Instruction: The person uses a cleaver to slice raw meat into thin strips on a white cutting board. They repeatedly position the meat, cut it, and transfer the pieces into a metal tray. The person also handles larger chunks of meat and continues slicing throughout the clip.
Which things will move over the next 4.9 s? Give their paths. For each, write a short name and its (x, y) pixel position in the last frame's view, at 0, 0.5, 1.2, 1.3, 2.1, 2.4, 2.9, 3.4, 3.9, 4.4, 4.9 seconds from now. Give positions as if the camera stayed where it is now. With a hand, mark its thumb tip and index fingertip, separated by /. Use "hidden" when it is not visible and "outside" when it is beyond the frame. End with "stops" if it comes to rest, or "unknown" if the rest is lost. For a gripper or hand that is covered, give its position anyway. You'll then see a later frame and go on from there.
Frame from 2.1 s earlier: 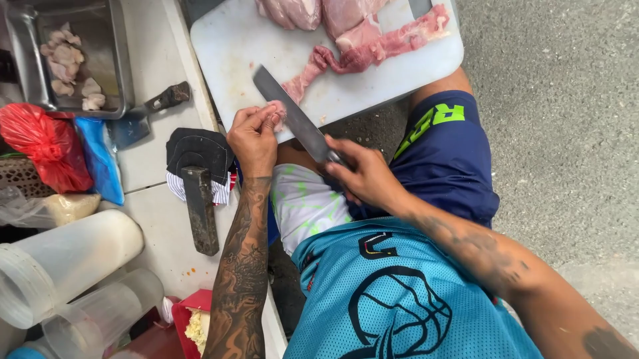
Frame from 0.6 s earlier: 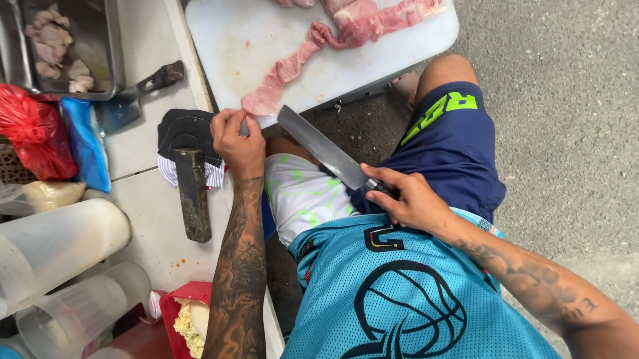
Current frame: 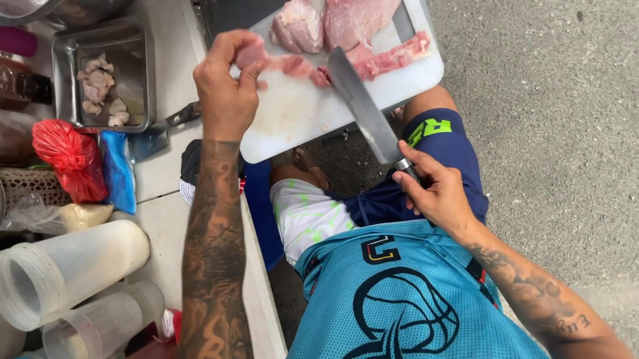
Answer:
cleaver knife with black handle: (371, 122) (305, 128) (295, 138) (278, 119) (289, 141) (305, 163) (325, 163) (390, 125) (305, 134) (317, 164) (308, 157)
long thin strip of raw meat: (334, 72) (336, 80) (334, 76) (335, 77) (328, 72) (326, 72) (326, 75) (331, 91) (332, 92) (331, 89) (328, 83)
left hand: (258, 62)/(257, 42) (275, 132)/(265, 120) (275, 128)/(272, 123) (274, 126)/(271, 121) (264, 122)/(267, 115) (261, 120)/(263, 117) (261, 134)/(254, 136) (234, 63)/(243, 77) (279, 138)/(275, 133) (281, 134)/(279, 129) (274, 128)/(277, 124)
right hand: (396, 176)/(399, 143) (336, 165)/(331, 139) (325, 176)/(319, 156) (310, 158)/(302, 135) (313, 178)/(310, 151) (334, 200)/(327, 177) (358, 204)/(350, 176) (402, 182)/(412, 147) (330, 176)/(327, 147) (347, 208)/(341, 181) (334, 200)/(330, 171)

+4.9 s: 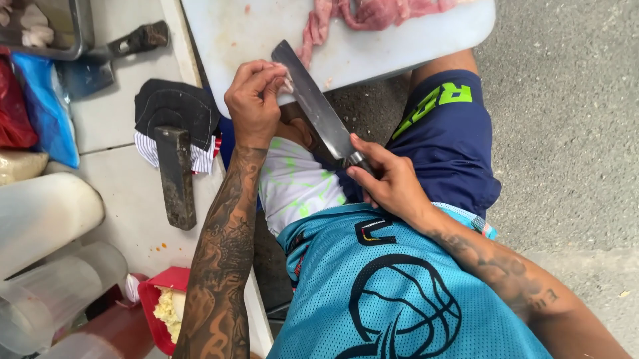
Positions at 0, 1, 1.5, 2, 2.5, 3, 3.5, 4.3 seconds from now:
cleaver knife with black handle: (323, 117) (323, 132) (296, 115) (382, 145) (452, 124) (513, 142) (519, 146) (474, 135)
long thin strip of raw meat: (361, 20) (361, 17) (362, 30) (367, 42) (363, 68) (361, 14) outside hidden
small fatty piece of raw meat: outside outside outside outside outside outside outside (313, 86)
left hand: (279, 73)/(284, 68) (267, 71)/(272, 60) (266, 98)/(265, 89) (290, 99)/(282, 95) (213, 53)/(187, 37) outside outside (327, 103)/(296, 70)
right hand: (350, 172)/(348, 137) (352, 182)/(347, 147) (332, 169)/(327, 138) (401, 203)/(404, 173) (450, 189)/(470, 156) (489, 203)/(520, 173) (490, 211)/(524, 182) (461, 199)/(489, 169)

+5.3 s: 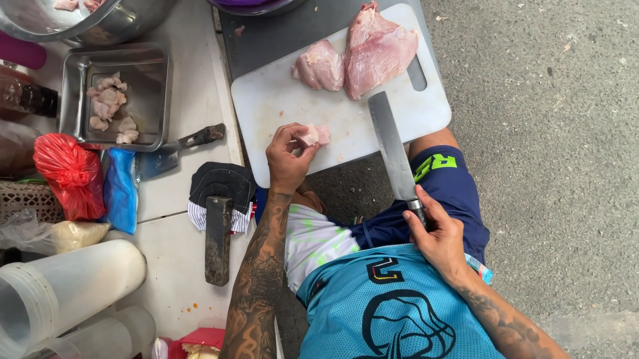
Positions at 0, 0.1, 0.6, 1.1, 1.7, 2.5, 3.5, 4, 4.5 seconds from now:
cleaver knife with black handle: (395, 163) (388, 162) (345, 150) (345, 138) (304, 104) (338, 148) (328, 145) (317, 146) (344, 176)
small fatty piece of raw meat: (315, 136) (314, 136) (310, 134) (302, 134) (302, 124) (317, 104) (318, 104) (319, 104) (312, 115)
left hand: (318, 145)/(307, 131) (320, 144)/(306, 131) (307, 151)/(300, 138) (315, 152)/(304, 128) (305, 137)/(297, 127) (305, 122)/(303, 114) (293, 125)/(298, 114) (296, 122)/(298, 111) (298, 125)/(287, 123)
right hand: (407, 215)/(417, 187) (403, 214)/(411, 186) (364, 201)/(366, 168) (363, 186)/(365, 157) (327, 158)/(324, 126) (366, 196)/(361, 165) (353, 182)/(348, 163) (340, 182)/(338, 161) (375, 218)/(368, 190)

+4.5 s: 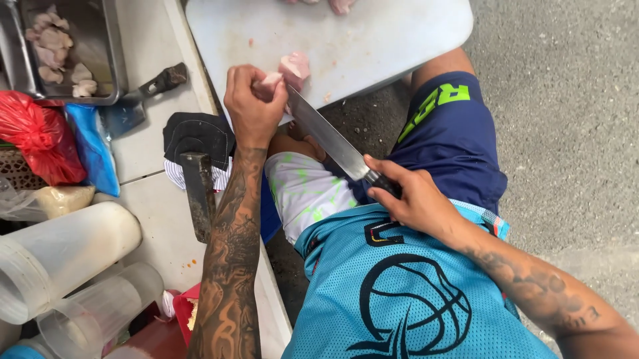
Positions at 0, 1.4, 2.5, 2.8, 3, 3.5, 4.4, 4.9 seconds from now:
cleaver knife with black handle: (334, 145) (320, 106) (303, 102) (316, 120) (294, 97) (291, 99) (303, 124) (305, 132)
left hand: (277, 83)/(261, 82) (263, 107)/(251, 88) (270, 88)/(264, 80) (270, 86)/(265, 76) (268, 83)/(263, 74) (266, 80)/(260, 70) (265, 93)/(256, 77) (264, 91)/(255, 76)
right hand: (371, 193)/(363, 160) (349, 157)/(345, 120) (330, 149)/(326, 118) (350, 172)/(344, 138) (319, 144)/(316, 111) (318, 147)/(314, 118) (332, 175)/(328, 142) (331, 183)/(329, 151)

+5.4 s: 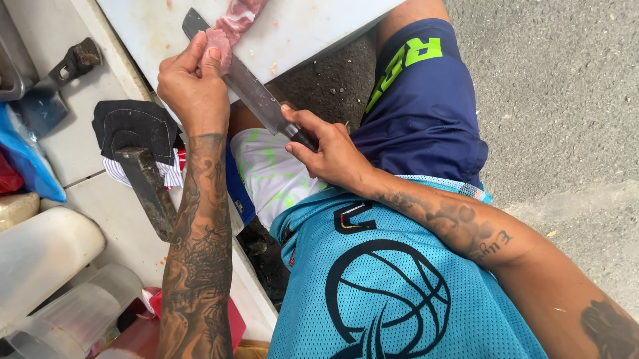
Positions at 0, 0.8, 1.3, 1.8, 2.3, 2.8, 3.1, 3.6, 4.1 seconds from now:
cleaver knife with black handle: (250, 90) (375, 117) (397, 105) (406, 68) (289, 97) (259, 86) (251, 80) (250, 88) (267, 107)
small fatty piece of raw meat: (229, 30) (264, 21) (273, 39) (274, 16) (286, 46) (277, 41) (268, 38) (259, 43) (267, 38)
left hand: (212, 51)/(196, 34) (232, 88)/(260, 80) (264, 86)/(257, 93) (217, 43)/(218, 31) (234, 85)/(238, 73) (230, 82)/(226, 70) (220, 76)/(224, 66) stops
right hand: (290, 146)/(283, 115) (409, 182)/(407, 143) (425, 179)/(431, 139) (415, 158)/(435, 105) (330, 151)/(322, 114) (303, 145)/(292, 106) (288, 133)/(280, 97) (282, 132)/(272, 97) (307, 159)/(300, 123)

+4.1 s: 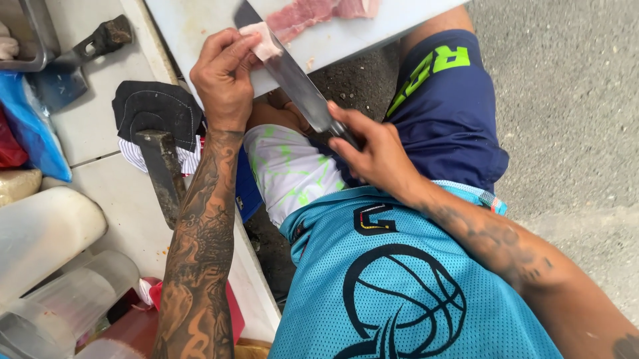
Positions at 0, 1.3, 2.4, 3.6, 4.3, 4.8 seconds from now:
cleaver knife with black handle: (296, 85) (326, 136) (580, 121) (326, 99) (278, 66) (296, 107)
small fatty piece of raw meat: (303, 15) (300, 19) hidden (337, 34) (323, 44) (319, 38)
left hand: (249, 47)/(256, 35) (225, 82)/(243, 70) unknown
right hand: (330, 140)/(326, 104) (366, 187)/(358, 149) (539, 208)/(585, 163) (360, 156)/(357, 122) (313, 136)/(310, 94) (331, 165)/(327, 127)

